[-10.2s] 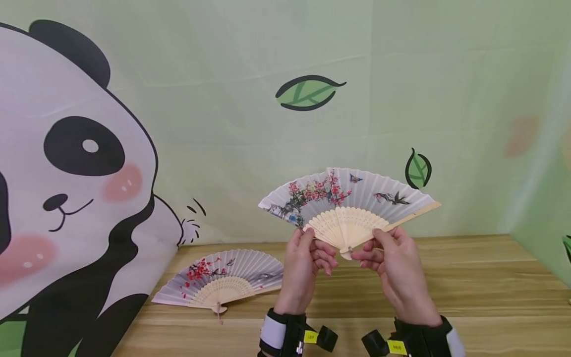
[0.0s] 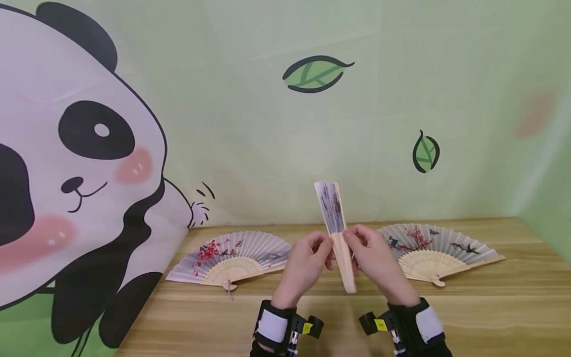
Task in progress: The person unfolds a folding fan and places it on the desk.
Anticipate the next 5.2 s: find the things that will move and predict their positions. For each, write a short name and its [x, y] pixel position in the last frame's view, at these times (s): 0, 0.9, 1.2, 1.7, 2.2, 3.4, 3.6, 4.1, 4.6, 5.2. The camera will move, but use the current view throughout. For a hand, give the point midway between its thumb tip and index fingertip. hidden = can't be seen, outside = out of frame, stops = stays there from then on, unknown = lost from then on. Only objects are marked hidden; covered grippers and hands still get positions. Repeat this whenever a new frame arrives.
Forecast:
white-ribbed folding fan with pale floral print: [337, 234] [341, 233] [343, 232] [342, 231] [344, 227] [345, 224] [345, 224] [346, 223] [346, 221] [345, 218]
left hand: [327, 238] [329, 240] [329, 242] [329, 242] [325, 235] [322, 233] [323, 233] [323, 232] [320, 231] [316, 229]
right hand: [334, 232] [342, 227] [344, 227] [346, 227] [349, 224] [356, 223] [355, 224] [357, 222] [359, 221] [362, 219]

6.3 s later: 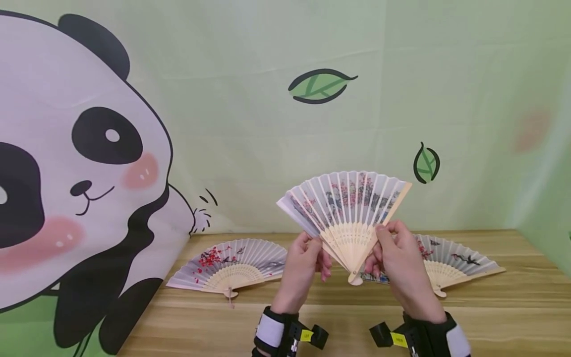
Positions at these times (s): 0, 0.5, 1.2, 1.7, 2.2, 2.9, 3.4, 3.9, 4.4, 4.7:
white-ribbed folding fan with pale floral print: [349, 223] [348, 220] [349, 217] [348, 216] [347, 214] [347, 205] [346, 201] [345, 197] [346, 224] [343, 254]
left hand: [318, 234] [316, 234] [312, 231] [310, 231] [307, 231] [303, 230] [302, 228] [301, 226] [304, 248] [301, 271]
right hand: [367, 224] [370, 223] [374, 223] [372, 223] [371, 222] [377, 220] [380, 218] [379, 221] [372, 248] [366, 274]

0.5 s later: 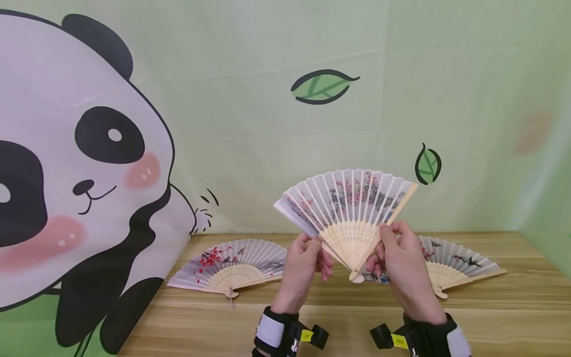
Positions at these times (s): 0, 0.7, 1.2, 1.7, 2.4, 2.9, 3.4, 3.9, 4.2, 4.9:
white-ribbed folding fan with pale floral print: [350, 221] [350, 218] [349, 216] [349, 214] [348, 206] [348, 202] [347, 198] [348, 225] [344, 255] [339, 303]
left hand: [318, 234] [314, 231] [311, 231] [309, 231] [305, 230] [304, 228] [302, 227] [305, 248] [302, 272] [299, 316]
right hand: [371, 224] [376, 224] [374, 223] [373, 223] [379, 221] [381, 219] [380, 222] [374, 249] [368, 274] [365, 319]

